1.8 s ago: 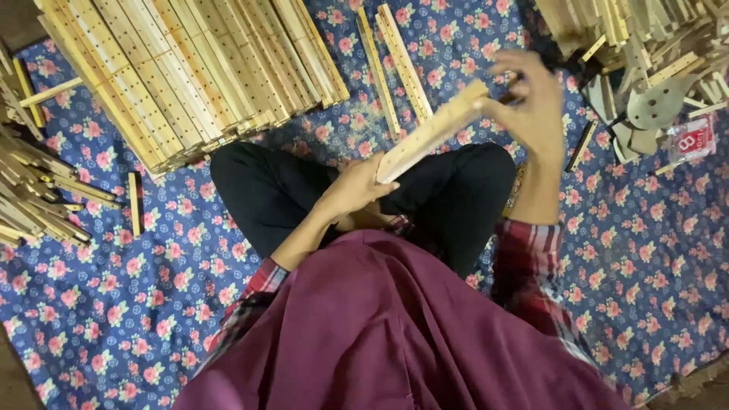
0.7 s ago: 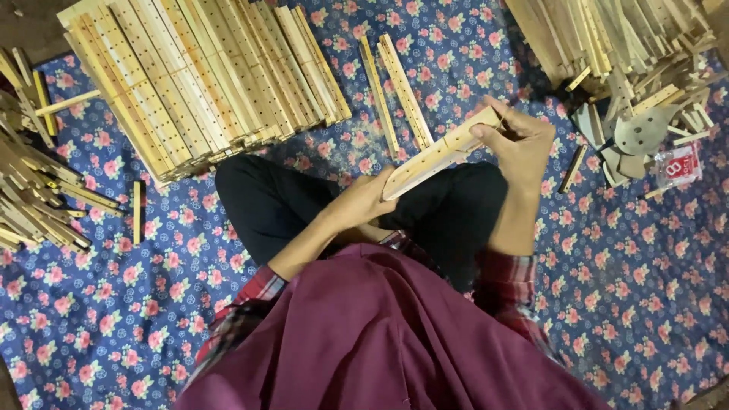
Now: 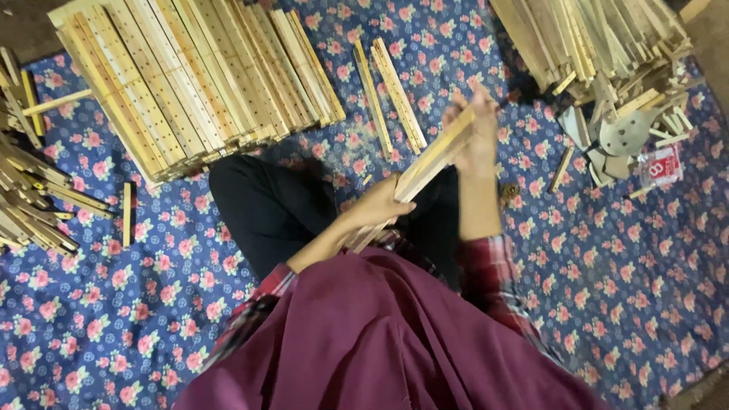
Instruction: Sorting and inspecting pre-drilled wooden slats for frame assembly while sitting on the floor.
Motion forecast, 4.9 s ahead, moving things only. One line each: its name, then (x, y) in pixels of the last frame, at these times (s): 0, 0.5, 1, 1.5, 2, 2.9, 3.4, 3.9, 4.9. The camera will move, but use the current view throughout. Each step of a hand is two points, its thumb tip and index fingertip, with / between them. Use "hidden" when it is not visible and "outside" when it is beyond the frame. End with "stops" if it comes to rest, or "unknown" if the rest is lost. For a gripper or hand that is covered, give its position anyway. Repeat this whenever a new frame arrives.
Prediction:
bundle of drilled wooden slats: (415, 179) (410, 175) (429, 151) (415, 143) (402, 160) (388, 184) (330, 67) (305, 33) (309, 56)
bundle of drilled wooden slats: (372, 98) (372, 98) (372, 98) (372, 98) (372, 98) (372, 98) (372, 98) (372, 98) (377, 127)
left hand: (416, 208)/(406, 186) (421, 202)/(416, 192) (420, 206)/(409, 198) (407, 198)/(401, 193) (398, 211)/(393, 203) (389, 207)/(394, 211) (366, 146)/(353, 113) (346, 113)/(347, 92) (371, 159)/(362, 154)
right hand: (482, 94)/(477, 96) (420, 124)/(418, 120) (477, 73)/(456, 80) (421, 114)/(401, 126) (404, 144)/(384, 154) (390, 199)/(389, 189) (351, 101)/(355, 93) (327, 76)/(328, 68) (381, 173)/(382, 166)

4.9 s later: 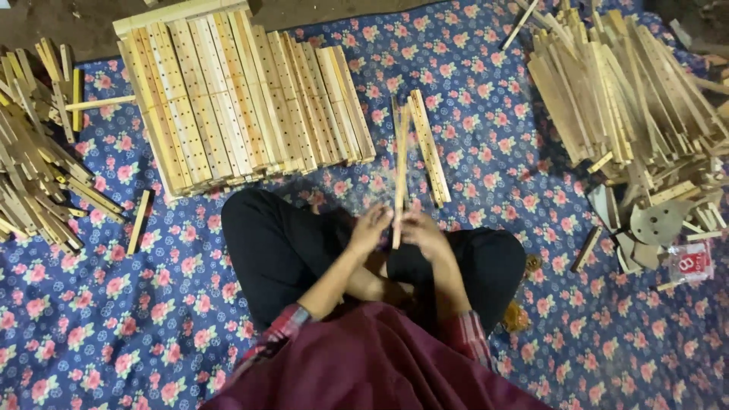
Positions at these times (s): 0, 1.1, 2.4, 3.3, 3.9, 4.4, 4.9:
bundle of drilled wooden slats: (400, 177) (378, 203) (385, 199) (395, 203) (370, 218) (373, 206) (381, 204)
drilled wooden slat: (425, 151) (425, 151) (387, 203) hidden hidden hidden hidden
drilled wooden slat: (431, 146) (431, 146) (431, 146) (431, 146) (420, 133) (388, 185) (381, 201)
left hand: (390, 211)/(381, 202) (388, 223)/(387, 216) (392, 225)/(386, 207) (401, 242)/(398, 221) (379, 206)/(377, 212) (367, 192)/(381, 208) (383, 201)/(386, 207)
right hand: (397, 224)/(399, 217) (400, 229)/(400, 223) (393, 259)/(396, 246) (381, 269)/(380, 261) (430, 180)/(434, 179) (394, 234)/(402, 231) (380, 264)/(392, 263)

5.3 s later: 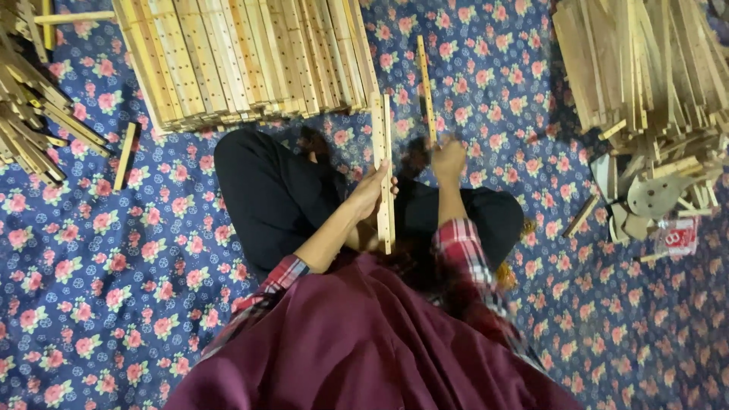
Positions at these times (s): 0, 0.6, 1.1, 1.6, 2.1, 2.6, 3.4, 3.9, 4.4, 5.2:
bundle of drilled wooden slats: (383, 171) (391, 160) (391, 165) (396, 178) (402, 197) (428, 196) (423, 156) (418, 152) (418, 151) (415, 140)
drilled wooden slat: (427, 93) (395, 158) hidden hidden hidden hidden hidden hidden hidden hidden
handful of loose wooden slats: hidden hidden hidden hidden hidden hidden (598, 50) (597, 56) (571, 47) (506, 109)
left hand: (386, 158)/(392, 166) (391, 158)/(392, 162) (401, 168)/(397, 165) (404, 169)/(406, 169) (417, 206)/(411, 199) (439, 216)/(433, 211) (435, 159)/(431, 164) (430, 155)/(428, 167) (431, 153)/(427, 159) (427, 143)/(422, 148)
right hand: (435, 144)/(441, 145) (401, 221)/(403, 211) (393, 230)/(401, 221) (385, 238)/(378, 235) (388, 262)/(381, 269) (402, 258)/(395, 259) (609, 80)/(681, 58) (603, 90)/(661, 65) (573, 107)/(610, 77) (510, 133)/(518, 129)

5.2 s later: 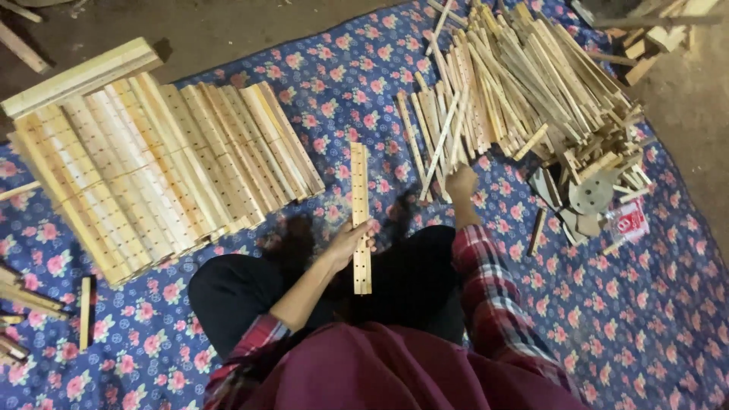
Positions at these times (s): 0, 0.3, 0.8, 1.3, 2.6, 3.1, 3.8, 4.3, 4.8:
bundle of drilled wooden slats: (361, 219) (354, 206) (356, 207) (376, 253) (349, 255) (362, 266) (417, 258) (419, 269) (377, 250)
drilled wooden slat: (459, 131) (422, 164) (362, 204) hidden hidden hidden hidden hidden hidden
rubber band: hidden hidden hidden hidden hidden (470, 276) (431, 297) (495, 254) (393, 290)
left hand: (372, 220)/(370, 222) (363, 209)/(360, 210) (360, 217)/(350, 210) (387, 270)/(386, 272) (368, 277)/(365, 272) (379, 290)/(376, 285) (426, 292)/(417, 282) (391, 308)/(379, 290) (385, 281)/(379, 272)
right hand: (451, 173)/(457, 167) (410, 209)/(418, 196) (361, 252)/(366, 238) (388, 195)/(417, 155) (474, 248)/(478, 242) (468, 280)/(468, 273) (438, 301)/(439, 297) (476, 267)/(494, 233) (402, 325)/(410, 336)

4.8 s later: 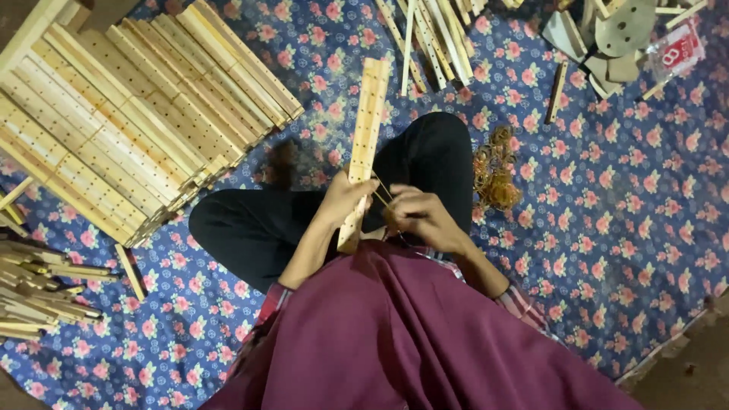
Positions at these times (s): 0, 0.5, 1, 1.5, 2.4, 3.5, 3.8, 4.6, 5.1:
bundle of drilled wooden slats: (362, 154) (401, 169) (396, 186) (404, 183) (415, 199) (414, 159) (407, 141) (388, 134) (375, 122)
rubber band: (383, 191) (421, 143) (426, 160) (428, 152) (439, 166) (437, 117) (417, 118) (393, 118) hidden
left hand: (376, 184)/(370, 177) (396, 217)/(384, 199) (380, 231)/(370, 198) (395, 230)/(381, 213) (414, 239)/(392, 230) (410, 217)/(399, 201) (399, 207)/(388, 197) (389, 194)/(381, 193) (384, 177)/(382, 182)
right hand: (391, 223)/(403, 232) (427, 121)/(451, 81) (427, 141)/(434, 118) (434, 137)/(442, 110) (456, 123)/(458, 135) (467, 33)/(445, 30) (420, 75)/(404, 79) (414, 88)/(384, 100) (367, 123)/(357, 129)

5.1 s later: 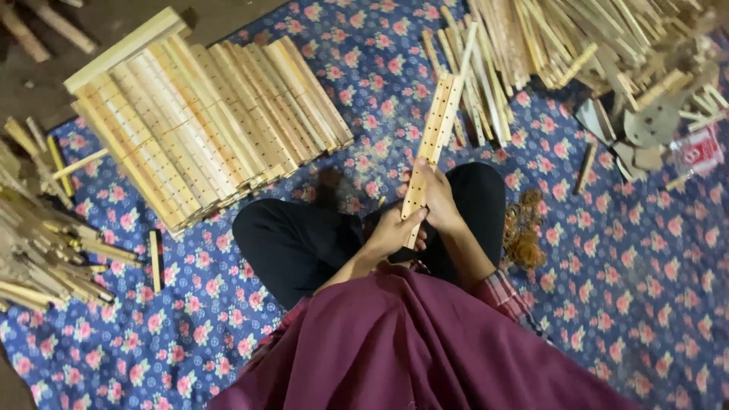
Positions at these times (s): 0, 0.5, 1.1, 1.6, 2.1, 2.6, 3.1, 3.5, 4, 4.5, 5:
bundle of drilled wooden slats: (429, 157) (336, 104) (291, 79) (304, 85) stops
whitish drilled wooden slat: (466, 59) (466, 59) (466, 59) (466, 61) (428, 102) (386, 125) (383, 128) (390, 132) (387, 136) (378, 125) (383, 127)
drilled wooden slat: (436, 66) (436, 66) (436, 66) (436, 66) (436, 66) (444, 75) (397, 133) (399, 140) (395, 145) (386, 137) (392, 136)
pale drilled wooden slat: hidden hidden hidden hidden hidden (464, 76) (464, 76) (464, 76) (464, 76) (450, 66) (392, 122)
left hand: (425, 209)/(420, 214) (370, 172)/(346, 141) (331, 144)/(326, 129) (391, 176)/(387, 153) (395, 146)/(392, 144) (397, 138)/(392, 136) (396, 134)/(390, 130) (401, 143)/(400, 132) (398, 146)/(396, 139) (394, 139)/(389, 135) (400, 140)/(395, 134)
right hand: (421, 157)/(407, 162) (357, 134)/(358, 126) (308, 106)/(315, 106) (452, 115)/(467, 115) (416, 164)/(412, 164) (444, 117)/(461, 110) (402, 175)/(399, 163) (401, 179)/(401, 167) (413, 156)/(414, 152) (455, 121)/(459, 116) (404, 174)/(407, 167)

